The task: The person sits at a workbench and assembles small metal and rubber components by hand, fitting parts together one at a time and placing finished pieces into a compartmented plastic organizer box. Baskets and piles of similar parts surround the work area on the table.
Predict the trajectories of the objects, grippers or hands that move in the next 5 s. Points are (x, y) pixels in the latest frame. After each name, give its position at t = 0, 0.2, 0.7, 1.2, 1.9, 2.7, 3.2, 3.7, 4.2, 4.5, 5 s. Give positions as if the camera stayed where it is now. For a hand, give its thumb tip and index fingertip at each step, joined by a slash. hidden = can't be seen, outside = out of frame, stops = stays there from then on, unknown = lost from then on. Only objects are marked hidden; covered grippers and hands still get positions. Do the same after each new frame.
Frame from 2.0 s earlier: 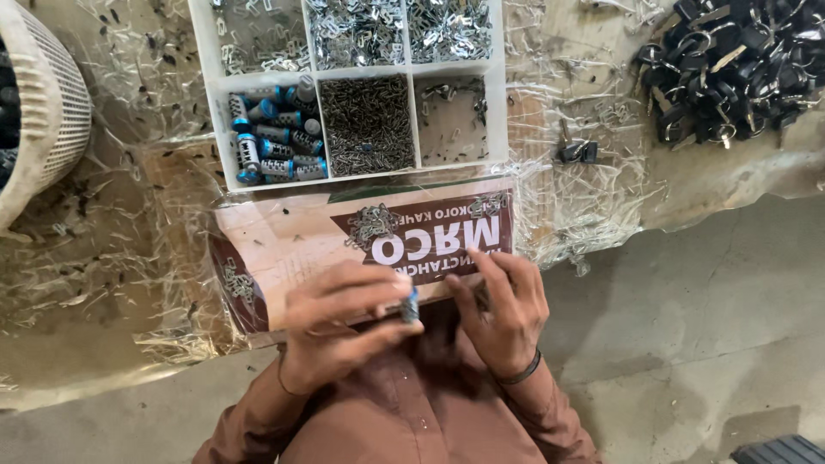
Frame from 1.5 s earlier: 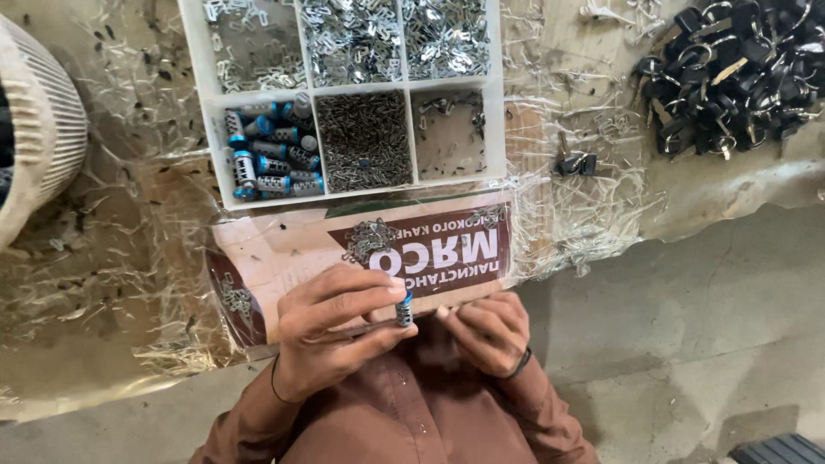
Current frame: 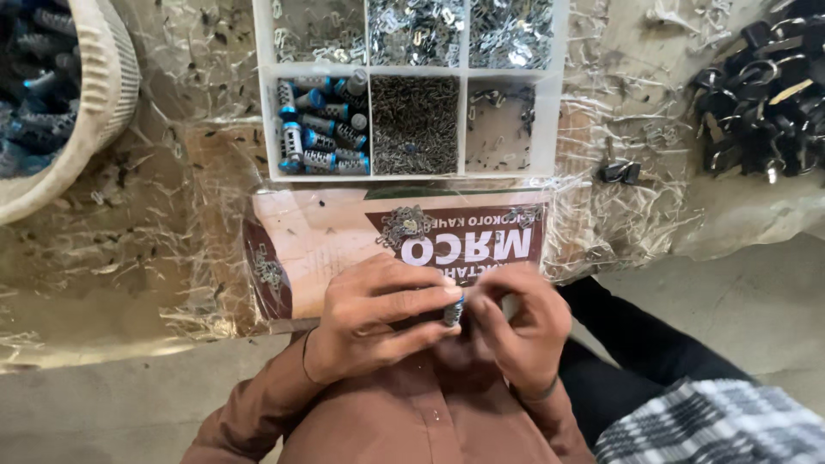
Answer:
grey lock cylinder with blue cap: (452, 309) (447, 296) (454, 309) (444, 308) (397, 293) (442, 310) (444, 306) (459, 294) (474, 284) (476, 287) (456, 286)
black-headed keys on a ring: (620, 171) (620, 171) (620, 171) (620, 171) (620, 171) (620, 171) (620, 171) (620, 171) (636, 204) (498, 295) (493, 297)
left hand: (439, 327)/(449, 290) (436, 316)/(440, 278) (443, 326)/(448, 288) (435, 321)/(438, 289) (390, 309)/(382, 269) (433, 327)/(433, 287) (436, 320)/(439, 286) (450, 324)/(472, 303) (456, 299)/(469, 277) (463, 295)/(474, 276) (443, 291)/(452, 273)
right hand: (471, 293)/(484, 266) (463, 300)/(505, 250) (497, 294)/(503, 291) (456, 309)/(462, 306) (424, 304)/(441, 255) (460, 308)/(465, 307) (462, 310)/(479, 306) (490, 302)/(493, 288) (622, 190)/(638, 184) (512, 298)/(525, 283) (508, 305)/(526, 294)

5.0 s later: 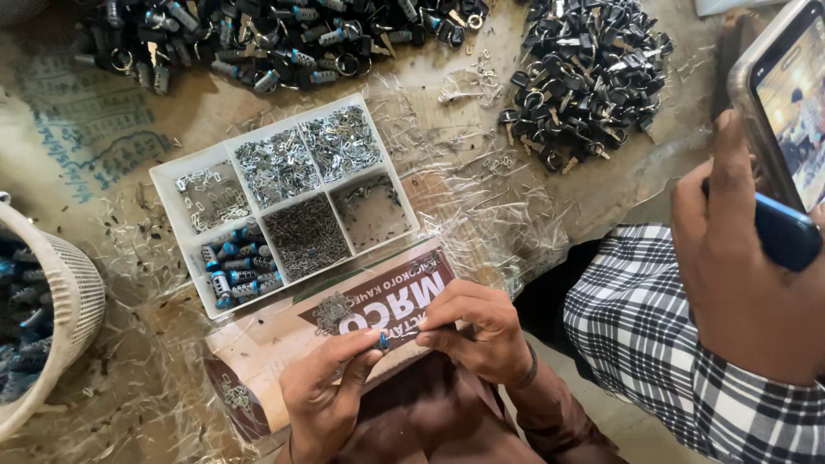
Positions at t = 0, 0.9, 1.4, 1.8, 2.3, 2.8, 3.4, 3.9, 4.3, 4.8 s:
grey lock cylinder with blue cap: (380, 342) (369, 351) (365, 353) (358, 352) (365, 355) stops
black-headed keys on a ring: (412, 338) (396, 338) (392, 339) (383, 344) (390, 347) (388, 350) (386, 354) (390, 355) (389, 359) (388, 362)
left hand: (373, 350)/(370, 332) (371, 357)/(361, 340) (366, 360)/(357, 346) (358, 365)/(346, 354) (366, 366)/(357, 348) (366, 364)/(356, 349) (365, 368)/(357, 351) (365, 371)/(362, 351) stops
right hand: (420, 339)/(426, 323) (391, 348)/(389, 330) (389, 350)/(383, 331) (379, 363)/(378, 336) (383, 355)/(382, 343) (382, 359)/(381, 343) (377, 361)/(380, 346) (381, 362)/(383, 348) (381, 365)/(381, 351) (381, 369)/(383, 355)

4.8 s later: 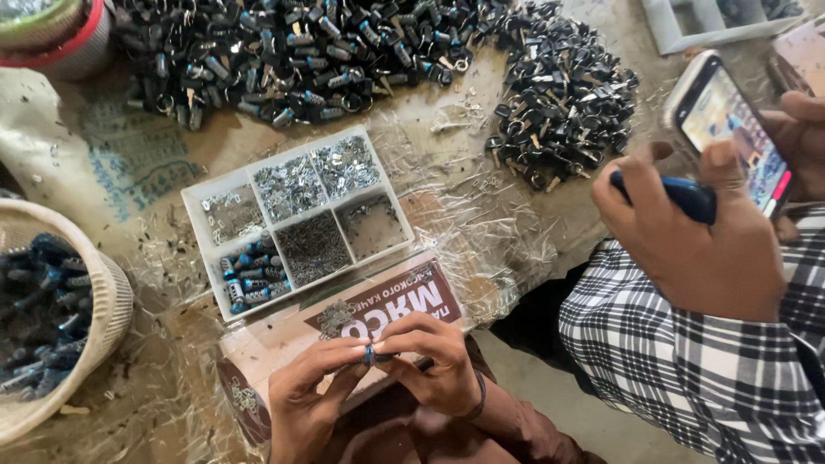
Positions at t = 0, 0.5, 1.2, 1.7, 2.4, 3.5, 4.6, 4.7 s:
black-headed keys on a ring: (384, 357) (387, 362) (386, 366) (395, 359) hidden (398, 349) (415, 307) (415, 307)
left hand: (363, 368)/(362, 351) (365, 372)/(365, 353) (364, 378)/(363, 359) (366, 377)/(364, 356) (369, 383)/(360, 354) (358, 379)/(354, 360) (352, 371)/(328, 336) (348, 365)/(319, 334)
right hand: (378, 363)/(379, 347) (383, 369)/(384, 353) (383, 375)/(383, 358) (391, 366)/(390, 348) (402, 355)/(400, 342) (389, 359)/(385, 338) (370, 365)/(350, 347) (368, 363)/(346, 350)

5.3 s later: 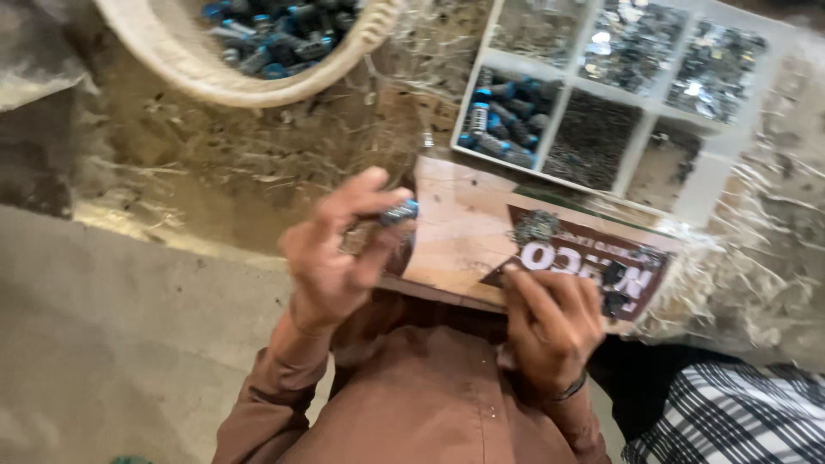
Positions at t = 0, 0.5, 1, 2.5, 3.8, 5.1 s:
grey lock cylinder with blue cap: (398, 213) (361, 215) (459, 252) hidden (542, 305) hidden
black-headed keys on a ring: (615, 289) (615, 289) (615, 289) (615, 289) (555, 307) hidden
left hand: (401, 221)/(380, 189) (372, 226)/(332, 179) (460, 267)/(457, 232) (523, 294)/(544, 280) (534, 322)/(545, 298) (485, 266)/(478, 244)
right hand: (506, 277)/(516, 269) (399, 286)/(420, 232) (509, 304)/(517, 296) (610, 288)/(654, 285) (553, 314)/(559, 299) (498, 297)/(533, 261)

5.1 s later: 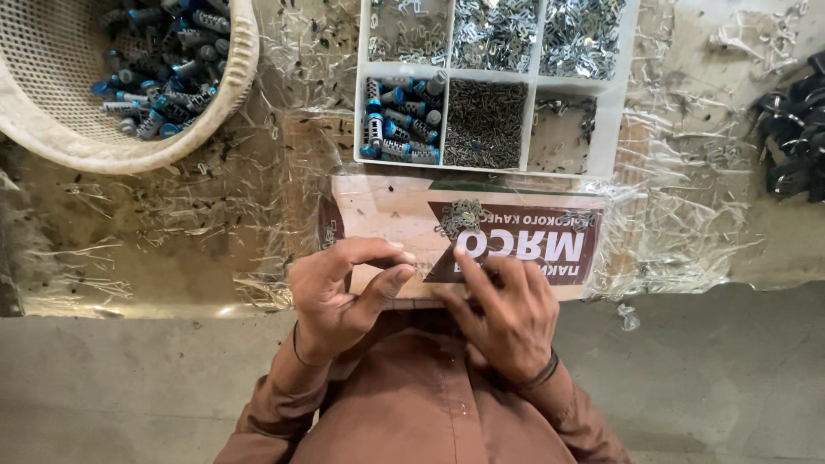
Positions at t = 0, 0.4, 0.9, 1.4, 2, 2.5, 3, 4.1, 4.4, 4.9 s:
grey lock cylinder with blue cap: hidden hidden (400, 131) (495, 203) (456, 122) (470, 111) (471, 115) (467, 122) (471, 122) (476, 123)
left hand: (406, 267)/(392, 248) (357, 199)/(361, 177) (401, 151)/(408, 119) (471, 214)/(487, 166) (469, 149)/(453, 90) (467, 140)/(460, 80) (469, 143)/(461, 85) (466, 146)/(466, 94) (471, 150)/(466, 94) (473, 153)/(470, 97)
right hand: (443, 291)/(464, 249) (451, 293)/(467, 267) (464, 237)/(490, 212) (507, 220)/(516, 206) (525, 130)/(547, 103) (499, 113)/(507, 106) (486, 95)/(487, 84) (487, 128)/(490, 124) (498, 127)/(498, 130) (511, 121)/(528, 103)

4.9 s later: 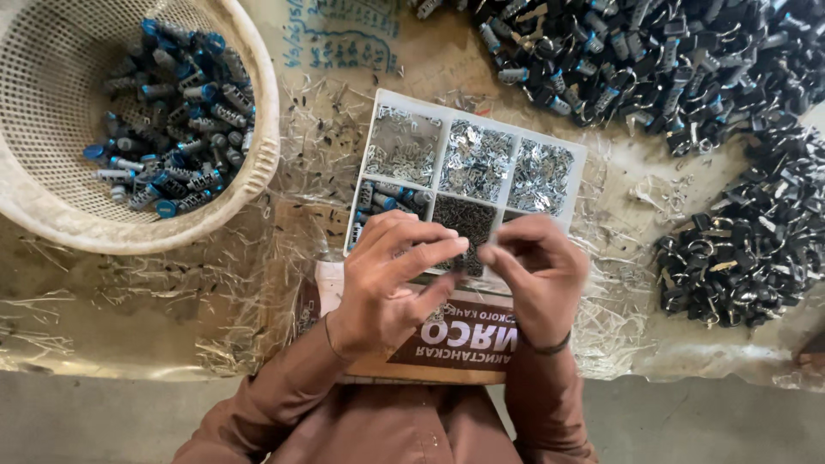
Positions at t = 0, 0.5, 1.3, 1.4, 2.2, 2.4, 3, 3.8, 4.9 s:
grey lock cylinder with blue cap: (459, 260) (453, 246) (447, 248) (448, 248) (444, 250) (449, 254) (442, 245) (438, 247) hidden
left hand: (452, 279)/(458, 245) (448, 263)/(450, 226) (443, 263)/(443, 229) (444, 263)/(441, 227) (440, 263)/(443, 231) (444, 270)/(446, 238) (439, 257)/(440, 223) (436, 260)/(442, 226) (433, 264)/(441, 231)
right hand: (482, 247)/(497, 235) (471, 252)/(478, 250) (478, 240)/(488, 231) (472, 256)/(475, 243) (462, 249)/(466, 248) (479, 240)/(489, 236) (453, 224)/(457, 214) (451, 246)/(460, 241) (452, 244)/(458, 239)

